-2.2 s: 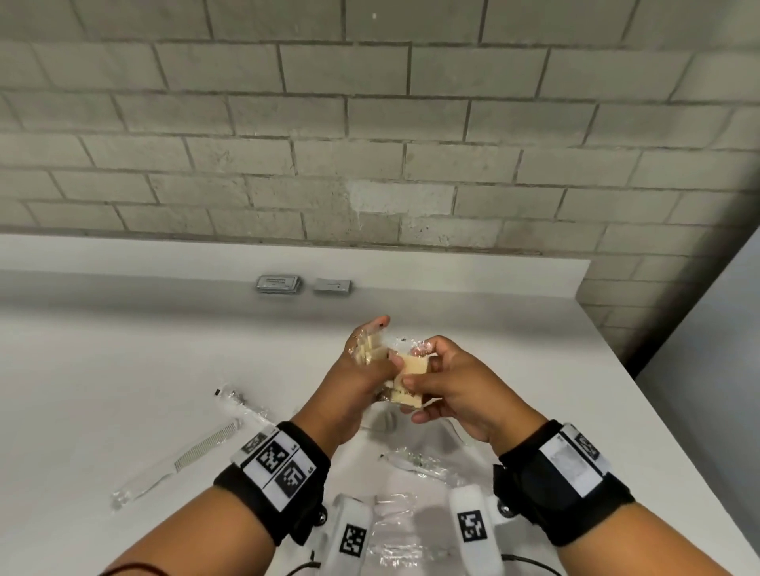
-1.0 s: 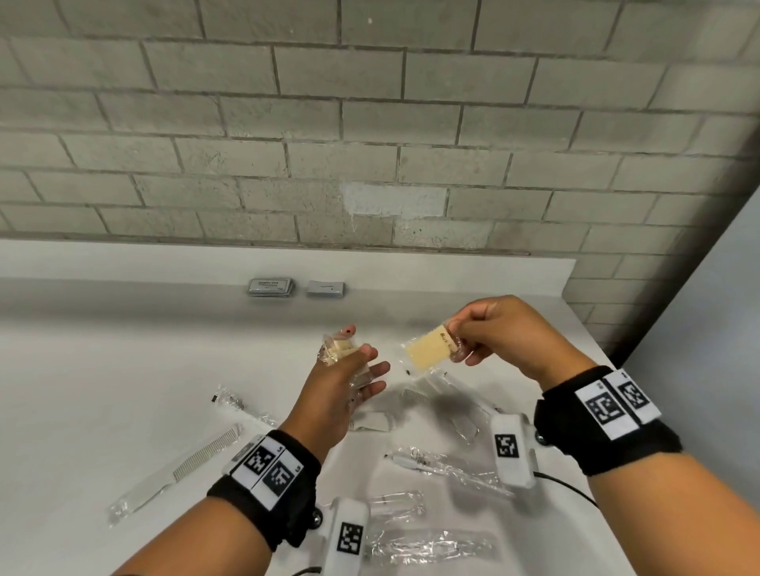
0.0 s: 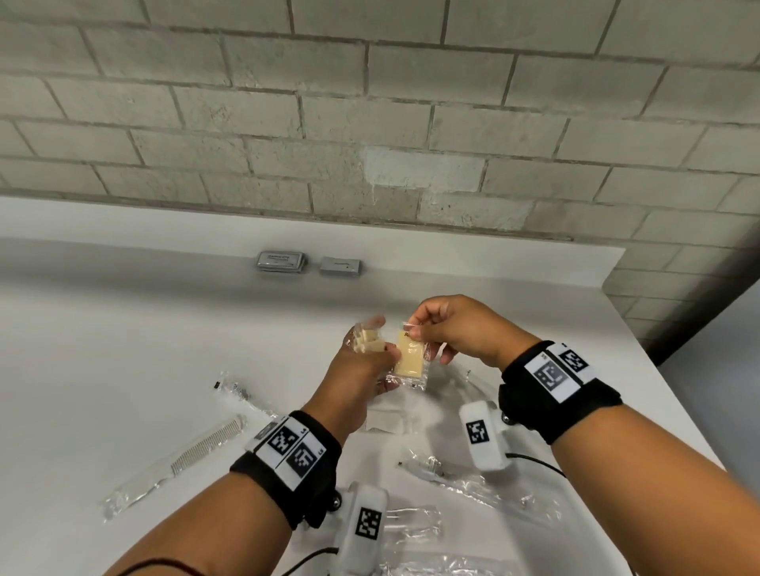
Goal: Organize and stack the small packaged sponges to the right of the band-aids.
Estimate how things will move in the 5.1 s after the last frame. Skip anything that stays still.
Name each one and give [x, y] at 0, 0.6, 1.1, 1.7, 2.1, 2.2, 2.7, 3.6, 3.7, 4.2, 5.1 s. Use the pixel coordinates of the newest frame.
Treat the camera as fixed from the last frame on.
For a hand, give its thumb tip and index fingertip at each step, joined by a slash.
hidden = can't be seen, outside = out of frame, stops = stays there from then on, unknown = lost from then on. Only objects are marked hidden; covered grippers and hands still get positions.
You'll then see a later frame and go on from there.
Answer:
bunch of packaged yellow sponges: [369, 342] [327, 329] [347, 337] [356, 349] [349, 376] [348, 372] [326, 359] [348, 361] [353, 360] [351, 369] [334, 347]
packaged yellow sponge: [410, 356] [399, 331] [399, 331] [399, 331] [399, 331] [399, 331] hidden hidden hidden hidden hidden
packaged yellow sponge: hidden [361, 311] [396, 340] [400, 339] [448, 320] [435, 328] hidden hidden hidden hidden hidden
packaged yellow sponge: hidden hidden hidden hidden hidden hidden [354, 348] [386, 356] [390, 361] [404, 339] hidden
left hand: [396, 352]/[388, 319] [354, 326]/[349, 308] [374, 327]/[370, 325] [385, 348]/[377, 342] [356, 355]/[360, 349] [356, 357]/[365, 350] [356, 350]/[338, 341] [379, 345]/[371, 342] [386, 350]/[382, 346] [357, 334]/[357, 341] [357, 338]/[351, 331]
right hand: [410, 335]/[410, 334] [384, 302]/[385, 306] [400, 333]/[397, 326] [401, 337]/[409, 327] [452, 320]/[458, 278] [444, 331]/[434, 296] [367, 320]/[370, 323] [399, 334]/[395, 314] [390, 341]/[385, 325] [405, 323]/[406, 316] [369, 344]/[374, 342]

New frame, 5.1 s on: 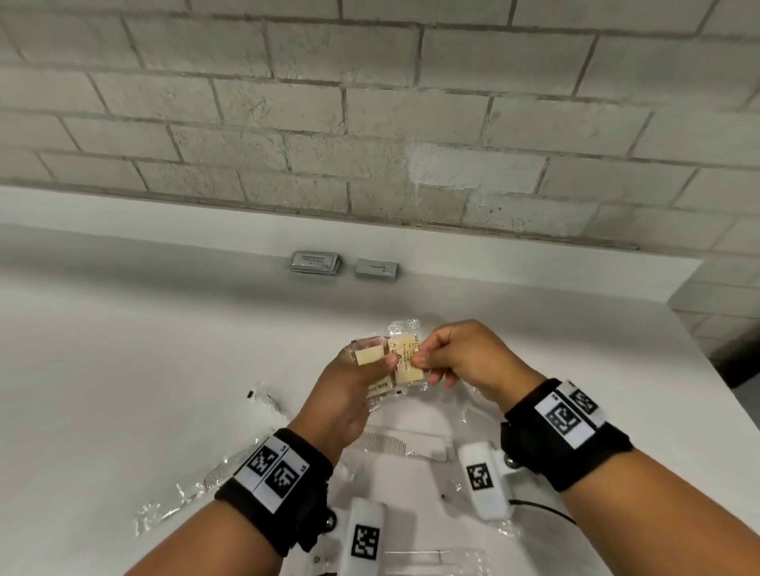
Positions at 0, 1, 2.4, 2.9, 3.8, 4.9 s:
bunch of packaged yellow sponges: [373, 363] [381, 362] [387, 353] [424, 363] [440, 339] [398, 344]
packaged yellow sponge: [406, 356] [423, 357] hidden hidden hidden hidden
left hand: [400, 357]/[391, 345] [408, 354]/[399, 338] [379, 345]/[372, 338] [405, 356]/[408, 355] [428, 341]/[433, 343] [389, 361]/[395, 319]
right hand: [412, 362]/[417, 361] [421, 391]/[419, 358] [408, 339]/[407, 326] [425, 368]/[432, 339] [431, 340]/[438, 344] [398, 359]/[405, 319]

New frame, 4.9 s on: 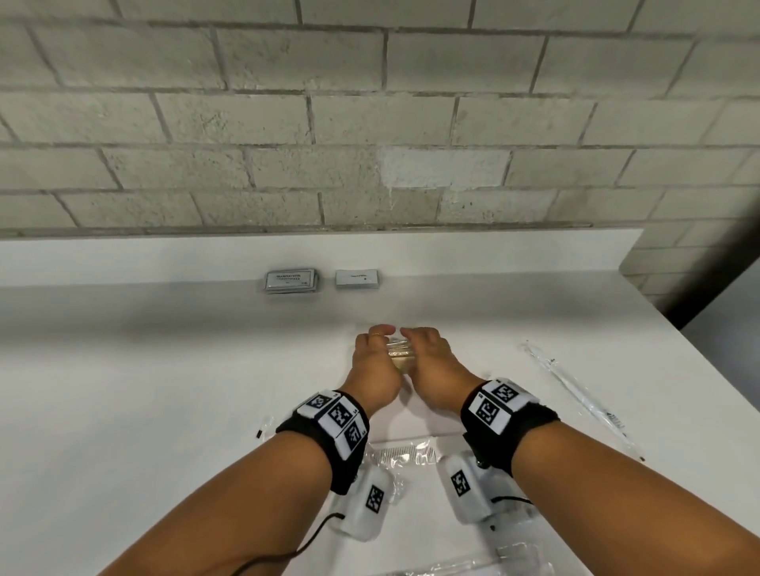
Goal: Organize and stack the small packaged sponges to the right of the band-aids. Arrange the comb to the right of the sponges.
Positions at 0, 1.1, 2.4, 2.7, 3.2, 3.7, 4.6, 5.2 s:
bunch of packaged yellow sponges: [400, 352] [418, 367] [404, 284] stops
wrapped white comb: [404, 453] [404, 453] [404, 453] [404, 453] [404, 453] [392, 446] [515, 387] [504, 397]
wrapped white comb: hidden hidden hidden hidden hidden hidden [490, 488] [457, 437]
left hand: [395, 370]/[392, 326] [407, 372]/[407, 379] [396, 282]/[394, 279] [396, 281]/[394, 278] [398, 304]/[392, 316] [345, 480]/[357, 437] [460, 459]/[461, 416] [439, 450]/[429, 430]
right hand: [405, 366]/[403, 325] [427, 356]/[433, 361] [416, 286]/[416, 284] [414, 279]/[419, 278] [447, 314]/[450, 321] [428, 471]/[423, 449] [522, 420]/[523, 426] [527, 441]/[562, 442]

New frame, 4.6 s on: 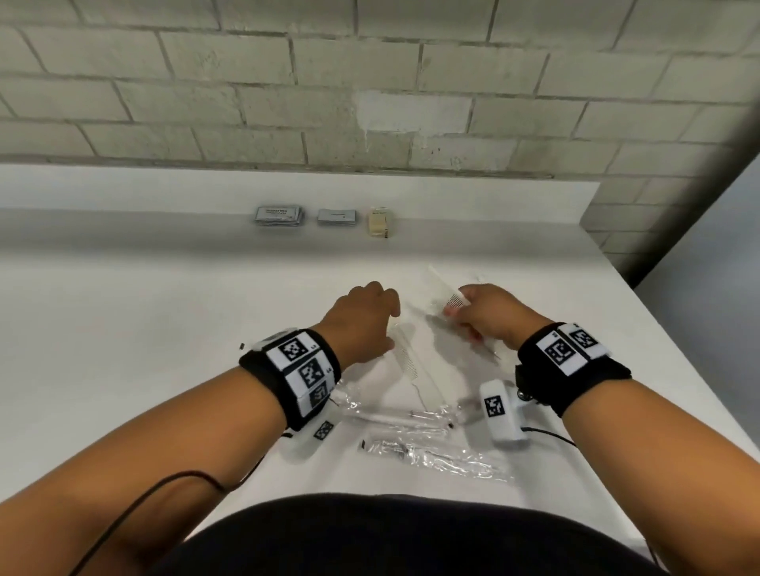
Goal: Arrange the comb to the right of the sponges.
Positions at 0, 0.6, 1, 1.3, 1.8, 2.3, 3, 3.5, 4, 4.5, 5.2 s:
wrapped white comb: [222, 394] [222, 394] [222, 394] [230, 396] [330, 278] [442, 269] [424, 264] [430, 270] [408, 274] [408, 267] [408, 257]
wrapped white comb: [457, 303] [454, 319] [463, 315] [454, 320] [451, 329] [476, 259] [477, 241] [460, 247] [463, 255] stops
wrapped white comb: [416, 362] [389, 317] hidden hidden hidden hidden hidden hidden hidden hidden hidden
left hand: [393, 339]/[399, 309] [375, 329]/[372, 317] [222, 341]/[196, 351] [235, 414]/[211, 396] [349, 297]/[345, 283] [437, 242]/[431, 259] [420, 262]/[433, 241] [429, 263]/[413, 249] [416, 269]/[403, 268] [414, 271]/[410, 277] [419, 271]/[412, 263]
right hand: [450, 316]/[449, 319] [460, 343]/[487, 342] [470, 337]/[487, 338] [462, 341]/[474, 344] [470, 351]/[472, 344] [501, 249]/[510, 247] [481, 275]/[474, 263] [473, 273]/[470, 266] [472, 272]/[484, 264] [476, 276]/[480, 262] [461, 277]/[458, 261]

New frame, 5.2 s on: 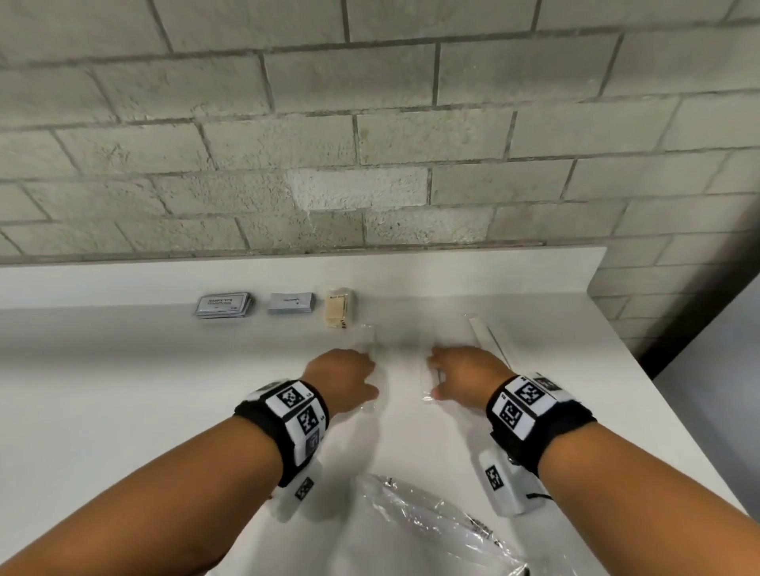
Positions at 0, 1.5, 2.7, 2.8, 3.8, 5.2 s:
wrapped white comb: [367, 356] [371, 315] stops
wrapped white comb: [427, 362] [392, 317] stops
wrapped white comb: hidden [462, 344] [491, 342] [496, 341] [428, 317] [428, 314]
left hand: [375, 382]/[371, 364] [400, 358]/[401, 335] [408, 354]/[410, 331] [416, 353]/[419, 329] [415, 358]/[420, 338] [440, 370]/[445, 344]
right hand: [429, 389]/[429, 359] [474, 371]/[478, 368] [501, 327]/[480, 310] [509, 339]/[491, 325] [445, 345]/[433, 323] [497, 332]/[489, 317]

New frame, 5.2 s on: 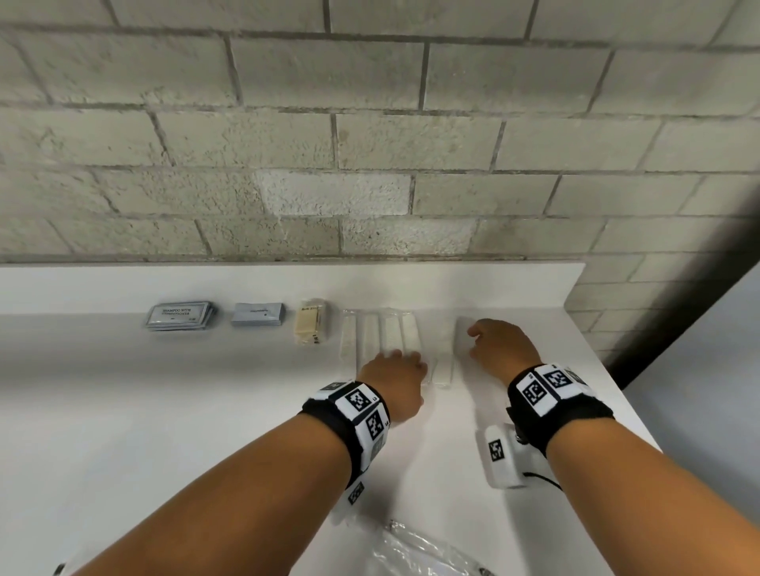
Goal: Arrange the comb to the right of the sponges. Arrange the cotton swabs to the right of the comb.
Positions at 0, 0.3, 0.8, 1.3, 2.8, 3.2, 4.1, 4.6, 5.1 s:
wrapped white comb: [444, 350] [436, 350] [431, 351] [402, 320] [434, 347] [429, 353] [421, 374] stops
cotton swab in clear wrapper: hidden hidden hidden hidden hidden hidden outside outside [415, 527]
cotton swab in clear wrapper: [433, 552] [433, 552] [433, 552] [433, 552] [433, 552] [433, 552] outside outside [408, 538]
left hand: [419, 391]/[424, 362] [413, 389]/[425, 364] [364, 360]/[376, 326] [339, 367]/[342, 361] [383, 368]/[396, 357] [382, 372]/[386, 352] outside outside outside
right hand: [478, 350]/[469, 334] [448, 368]/[445, 350] [425, 344]/[418, 347] [380, 364]/[380, 359] [439, 350]/[434, 350] [440, 362]/[428, 339] outside outside outside/[465, 550]

